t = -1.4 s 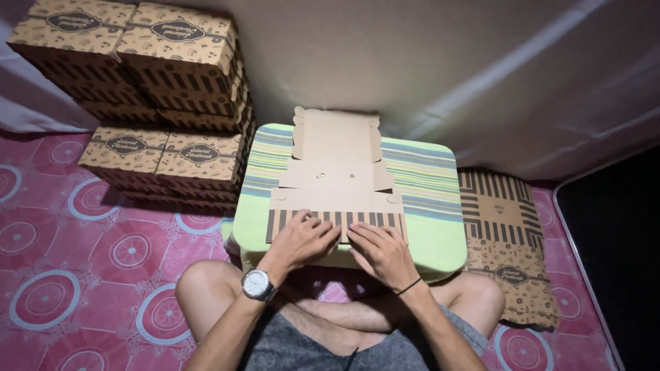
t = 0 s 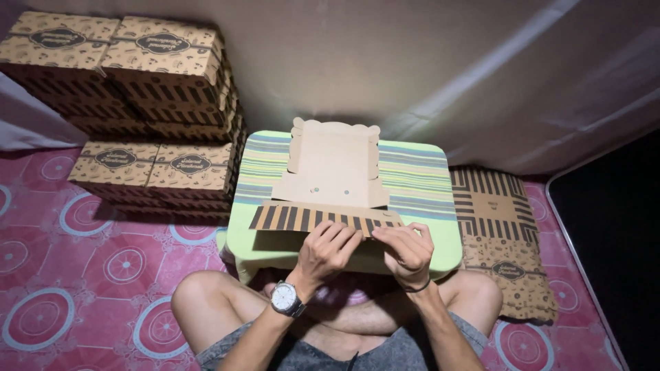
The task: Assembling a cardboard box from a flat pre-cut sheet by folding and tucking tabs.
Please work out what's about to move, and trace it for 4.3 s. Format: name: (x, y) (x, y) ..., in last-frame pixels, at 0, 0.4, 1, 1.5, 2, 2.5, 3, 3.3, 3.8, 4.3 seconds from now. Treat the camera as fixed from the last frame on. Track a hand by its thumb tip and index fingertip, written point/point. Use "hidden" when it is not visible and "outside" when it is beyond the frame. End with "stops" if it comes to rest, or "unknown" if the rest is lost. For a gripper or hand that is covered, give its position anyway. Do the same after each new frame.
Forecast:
flat pre-cut cardboard box sheet: (331, 189) (333, 188) (344, 191) stops
left hand: (363, 233)/(359, 235) (363, 230)/(362, 238) (334, 228)/(328, 227) (312, 229)/(312, 231) (282, 226)/(289, 227) (280, 230)/(283, 232) (325, 227)/(326, 229) (329, 229)/(329, 236) (337, 228)/(340, 236) (346, 236)/(353, 240)
right hand: (385, 232)/(371, 234) (385, 237)/(372, 240) (406, 229)/(393, 233) (404, 230)/(392, 236) (412, 227)/(400, 235) (410, 229)/(401, 237) (406, 239)/(391, 239) (389, 243)/(375, 237) (376, 238)/(367, 237) (374, 244)/(360, 241)

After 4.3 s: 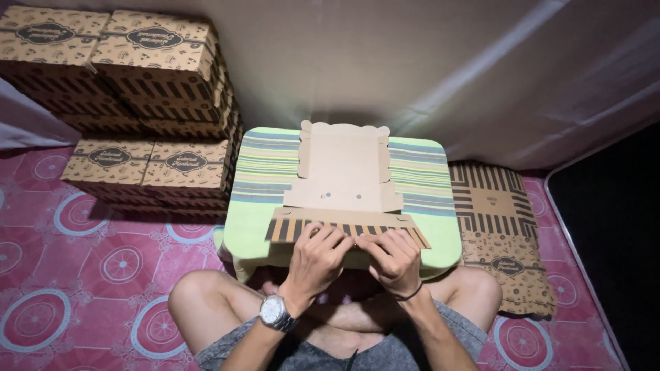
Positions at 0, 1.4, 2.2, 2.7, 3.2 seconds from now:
left hand: (343, 237)/(350, 241) (302, 200)/(296, 197) (343, 208)/(341, 189) (352, 217)/(345, 188) (352, 234)/(346, 186)
right hand: (371, 245)/(357, 242) (399, 196)/(399, 198) (369, 206)/(356, 190) (354, 214)/(352, 190) (355, 214)/(355, 188)

